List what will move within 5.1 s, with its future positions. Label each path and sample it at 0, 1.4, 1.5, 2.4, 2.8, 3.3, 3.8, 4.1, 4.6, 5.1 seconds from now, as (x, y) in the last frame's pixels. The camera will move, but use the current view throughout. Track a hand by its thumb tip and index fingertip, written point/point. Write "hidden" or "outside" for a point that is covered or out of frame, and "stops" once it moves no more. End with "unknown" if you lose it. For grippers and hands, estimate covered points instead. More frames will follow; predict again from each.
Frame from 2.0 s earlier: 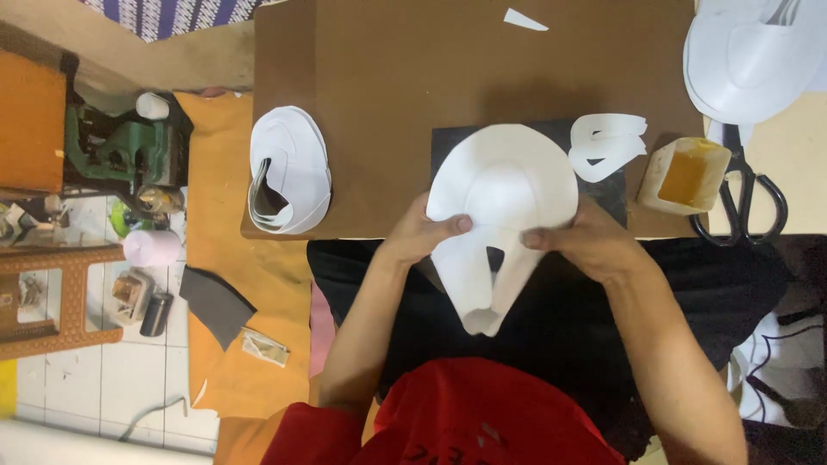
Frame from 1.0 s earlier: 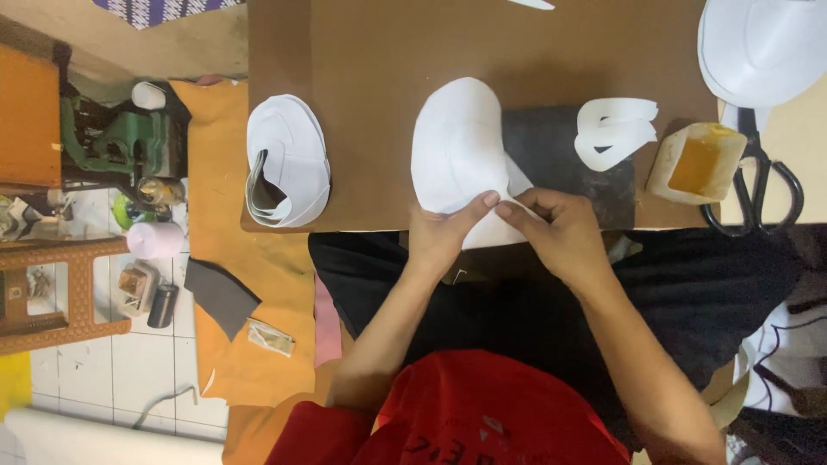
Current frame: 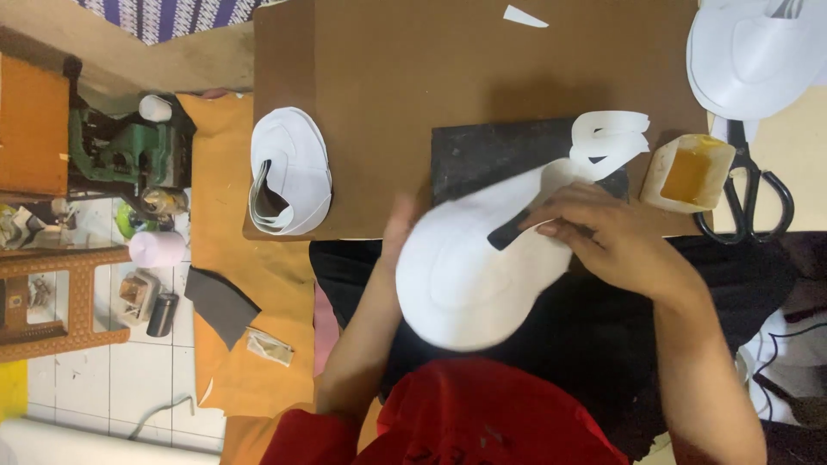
white shoe upper: (481, 258) (505, 197) (504, 186) (496, 218) (485, 175) (495, 184) (478, 182) (430, 185) (268, 195) (281, 164)
left hand: (406, 190)/(443, 178) (519, 231)/(491, 237) (517, 226)/(492, 238) (497, 228)/(475, 225) (457, 215)/(460, 207) (484, 206)/(471, 163) (444, 178)/(450, 165) (383, 187)/(394, 169) (223, 201)/(229, 195) (240, 177)/(228, 174)
right hand: (544, 230)/(521, 226) (512, 206)/(520, 199) (508, 206)/(519, 199) (549, 170)/(550, 189) (496, 247)/(527, 140) (505, 205)/(509, 171) (500, 199)/(500, 163) (480, 164)/(477, 147) (311, 186)/(310, 155) (311, 157)/(318, 135)

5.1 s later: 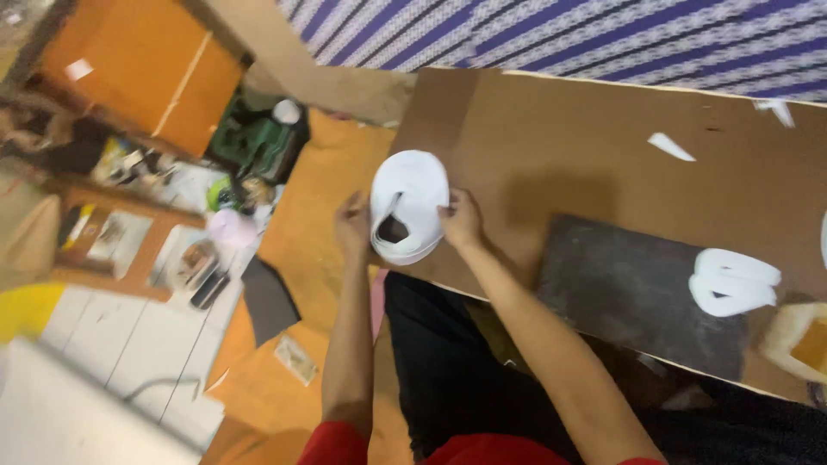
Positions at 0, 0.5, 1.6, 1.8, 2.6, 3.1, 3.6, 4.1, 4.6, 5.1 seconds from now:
white shoe upper: (410, 200) (426, 210) stops
stack of white shoe uppers: outside outside outside outside outside (775, 297) (701, 292) (740, 302) (794, 262) (794, 262)
white shoe upper: hidden hidden hidden hidden hidden hidden hidden (617, 283) (632, 273) (683, 328)
left hand: (369, 200)/(358, 193) (403, 209)/(380, 196) (671, 292)/(690, 291) (670, 290)/(687, 288) (716, 248)/(699, 210) (622, 262)/(624, 242) (585, 258)/(557, 243) (621, 271)/(557, 247) (625, 250)/(600, 236) (670, 309)/(709, 244)
right hand: (438, 204)/(449, 187) (661, 282)/(655, 274) outside outside outside (658, 225)/(682, 197) (817, 373)/outside (804, 354)/(815, 369) outside outside

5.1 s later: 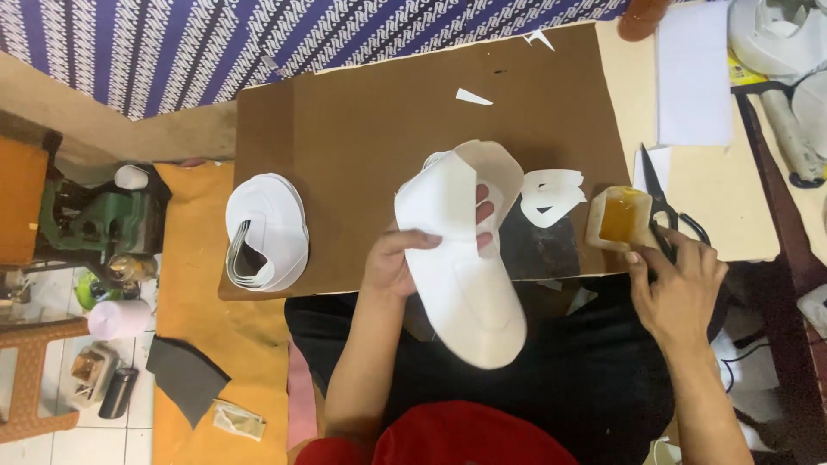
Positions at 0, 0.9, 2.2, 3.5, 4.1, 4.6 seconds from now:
white shoe upper: (460, 252) (479, 278) (471, 283) (483, 260) (477, 277) (472, 289)
left hand: (438, 241)/(460, 174) (455, 243)/(467, 214) (437, 229)/(444, 213) (483, 257)/(483, 243) (473, 274)/(482, 260) (463, 266)/(474, 254)
right hand: (632, 256)/(635, 245) (539, 255)/(525, 236) (518, 289)/(501, 269) (511, 271)/(506, 247) (515, 279)/(511, 249) (522, 298)/(514, 263)

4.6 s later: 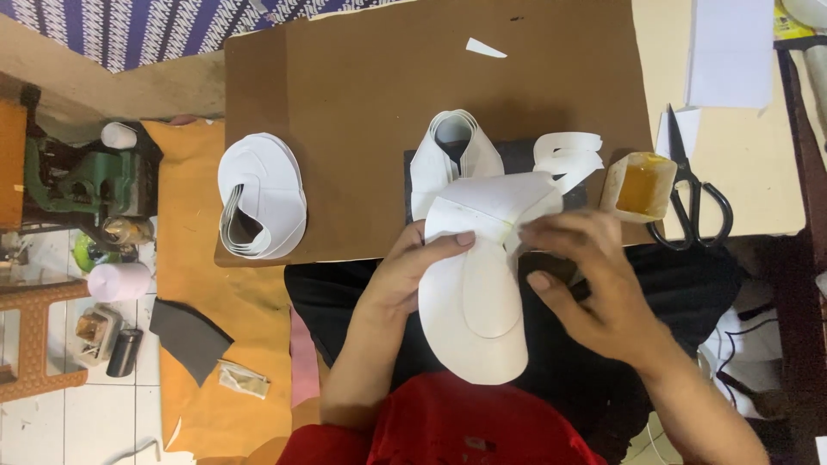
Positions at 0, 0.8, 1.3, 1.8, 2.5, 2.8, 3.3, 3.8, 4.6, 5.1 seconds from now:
white shoe upper: (478, 265) (461, 221) (458, 223) (461, 214) (459, 225) (458, 223) (462, 227) (446, 199) (466, 215) (480, 236)
left hand: (470, 240)/(481, 226) (421, 230)/(452, 202) (413, 224)/(445, 192) (408, 205)/(453, 182) (471, 258)/(462, 257) (459, 256)/(459, 256) (457, 241)/(462, 241) (441, 236)/(443, 200) (460, 251)/(465, 220) (476, 272)/(483, 247)
right hand: (534, 278)/(527, 240) (506, 245)/(501, 208) (509, 255)/(493, 222) (509, 275)/(511, 257) (500, 264)/(493, 232) (499, 309)/(487, 244) (552, 269)/(527, 260) (620, 203)/(630, 193) (630, 233)/(639, 236) (535, 258)/(509, 244)

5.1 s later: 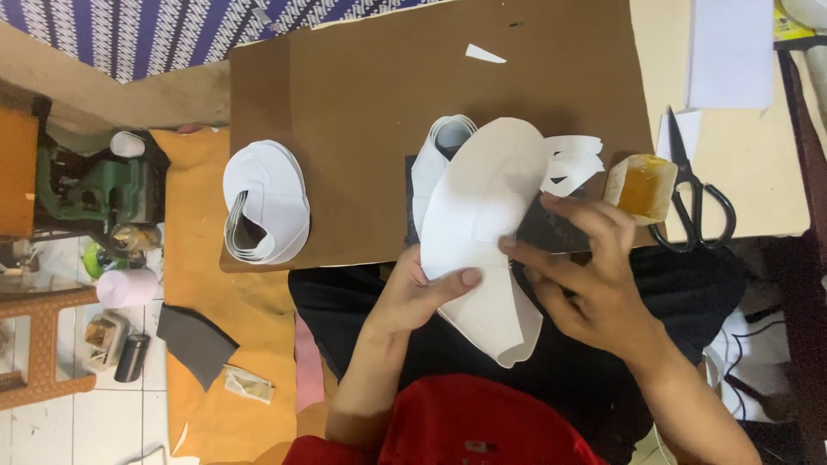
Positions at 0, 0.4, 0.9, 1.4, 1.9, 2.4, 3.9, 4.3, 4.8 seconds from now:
white shoe upper: (478, 239) (479, 240) (469, 232) (460, 227) (402, 153) (310, 88) (277, 87) (268, 82) (268, 82)
left hand: (475, 275)/(482, 250) (478, 272)/(482, 245) (464, 253)/(469, 229) (460, 238)/(458, 212) (375, 167)/(375, 143) (259, 76)/(262, 75) (239, 104)/(241, 105) (200, 65)/(196, 62) (447, 182)/(412, 178)
right hand: (533, 261)/(507, 247) (526, 257)/(503, 243) (516, 279)/(498, 272) (512, 295)/(512, 311) (469, 171)/(467, 127) (347, 85)/(355, 16) (299, 81)/(332, 52) (357, 84)/(378, 37) (604, 213)/(639, 186)

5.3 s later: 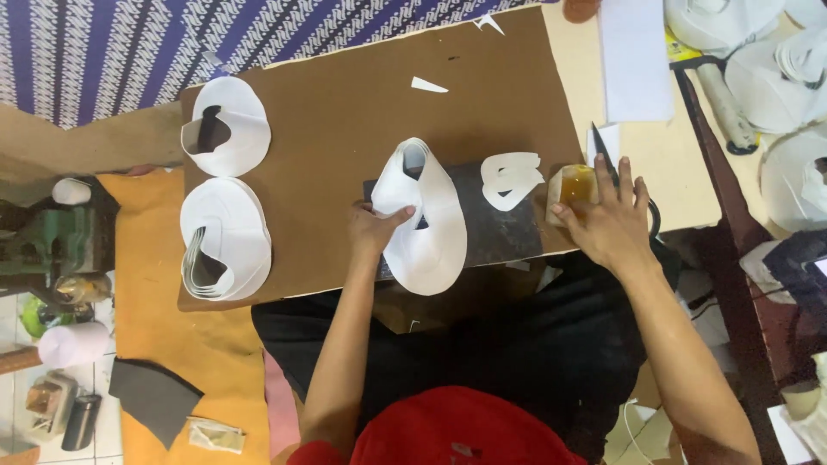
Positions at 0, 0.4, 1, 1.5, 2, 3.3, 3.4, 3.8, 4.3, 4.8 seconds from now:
white shoe upper: (423, 222) (413, 224) (419, 260) (436, 306) (432, 312) (431, 301) (431, 301) (428, 295) (429, 261) (426, 267)
left hand: (414, 209)/(372, 208) (386, 199)/(379, 206) (400, 217)/(429, 195) (426, 274)/(448, 237) (422, 281)/(433, 252) (410, 255)/(415, 229) (408, 254)/(413, 228) (409, 248)/(413, 224) (401, 265)/(425, 251) (413, 251)/(424, 253)
right hand: (551, 206)/(569, 213) (575, 231)/(583, 226) (571, 245)/(569, 230) (490, 260)/(472, 242) (527, 243)/(487, 238) (498, 292)/(456, 292) (496, 285)/(455, 288) (506, 290)/(457, 303) (465, 267)/(483, 220) (462, 271)/(448, 248)

